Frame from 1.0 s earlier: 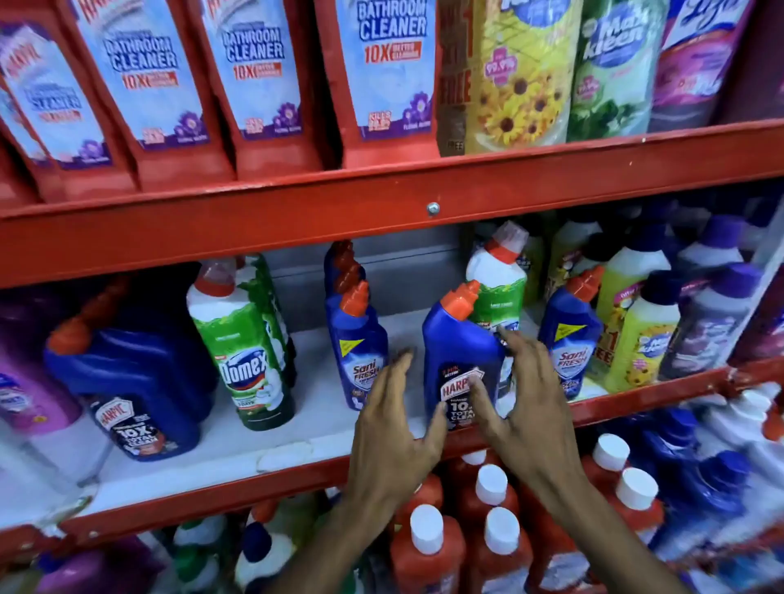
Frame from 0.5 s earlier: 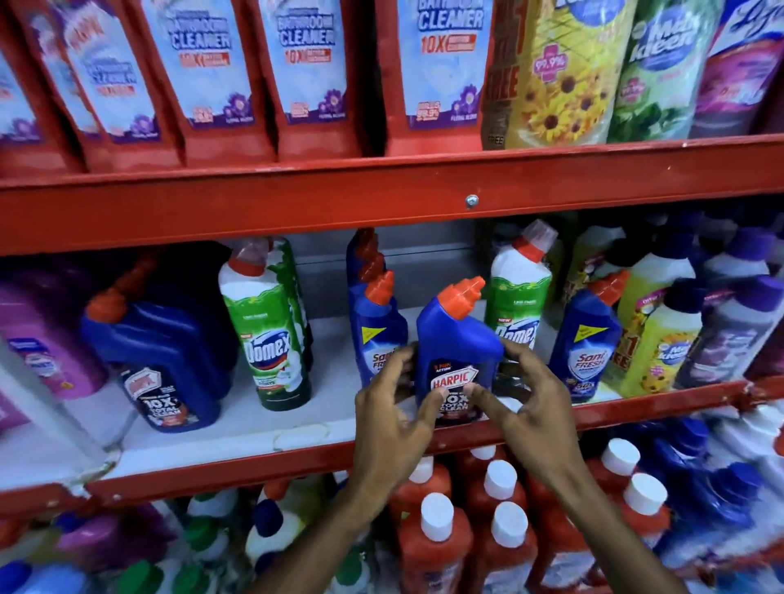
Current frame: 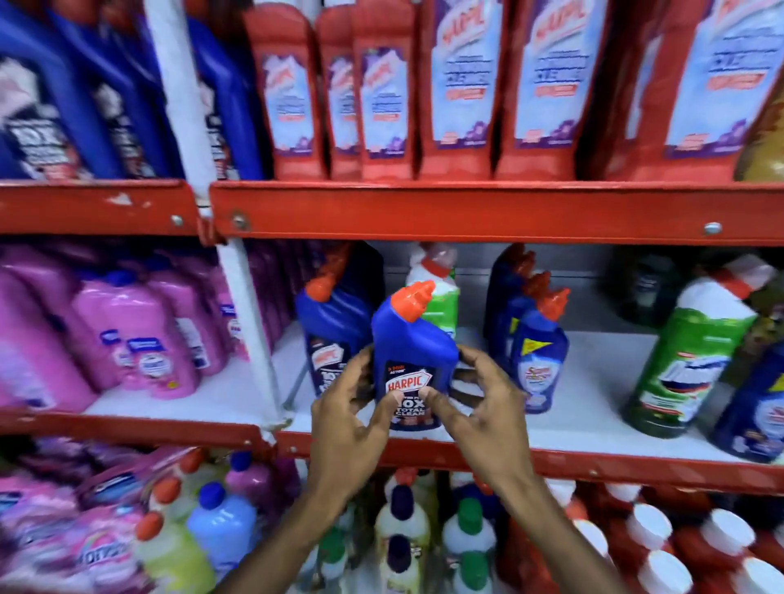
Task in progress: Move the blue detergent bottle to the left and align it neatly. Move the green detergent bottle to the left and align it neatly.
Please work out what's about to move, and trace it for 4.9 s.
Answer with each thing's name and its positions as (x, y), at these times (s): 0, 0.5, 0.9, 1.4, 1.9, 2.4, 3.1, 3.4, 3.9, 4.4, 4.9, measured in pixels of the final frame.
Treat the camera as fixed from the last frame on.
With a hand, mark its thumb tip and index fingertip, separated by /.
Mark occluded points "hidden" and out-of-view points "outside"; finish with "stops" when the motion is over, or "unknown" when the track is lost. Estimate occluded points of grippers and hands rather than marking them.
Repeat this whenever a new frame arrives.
blue Harpic bottle with orange cap: (413, 360) (331, 363) stops
green and white Domex bottle: (693, 350) (693, 350) (693, 350) (693, 350) (680, 349) (639, 350) (428, 345) stops
blue Sani Fresh bottle with orange cap: (757, 410) (757, 410) (757, 410) (757, 410) (757, 410) (757, 410) (757, 410) (757, 410) (757, 410) (757, 410) (695, 387)
left hand: (395, 392)/(382, 344) (312, 395)/(304, 348) (362, 395)/(342, 343) (564, 424)/(572, 358) (674, 397)/(667, 341) (629, 394)/(617, 342) (423, 383)/(401, 334) (425, 389)/(395, 336) (581, 424)/(591, 353) (746, 440)/(722, 379) (699, 415)/(692, 386)
right hand: (427, 394)/(445, 349) (341, 391)/(359, 353) (409, 391)/(432, 332) (609, 417)/(640, 359) (698, 405)/(724, 362) (671, 399)/(681, 363) (452, 387)/(453, 357) (462, 398)/(471, 353) (650, 430)/(686, 362) (779, 446)/outside (735, 428)/(739, 391)

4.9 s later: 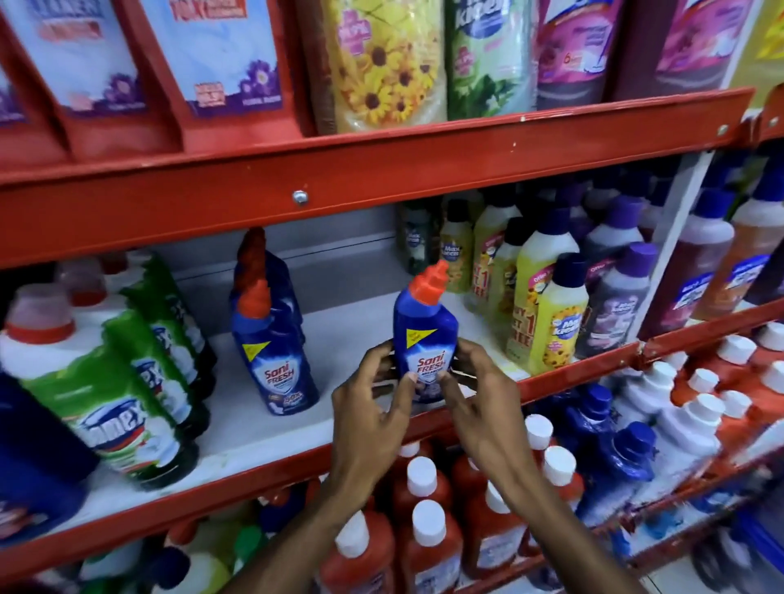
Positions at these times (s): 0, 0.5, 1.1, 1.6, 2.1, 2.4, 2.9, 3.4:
blue Harpic bottle with orange cap: (29, 490) (29, 490) (29, 490) (29, 490) (29, 490) (29, 490) (29, 490) (25, 444)
green and white Domex bottle: (98, 398) (98, 398) (98, 398) (98, 398) (112, 393) (115, 400) (109, 403) (109, 403)
blue Sani Fresh bottle with orange cap: (425, 339) (266, 390) (280, 387) stops
left hand: (413, 373)/(404, 346) (255, 426)/(243, 399) (273, 430)/(255, 389) (186, 455)/(159, 427) (88, 457)/(95, 419) (94, 459)/(109, 421) outside outside
right hand: (444, 374)/(441, 339) (299, 420)/(279, 393) (311, 424)/(293, 375) (317, 404)/(313, 367) (154, 480)/(138, 417) (133, 484)/(136, 425) (150, 476)/(128, 443) (26, 501)/(30, 461)

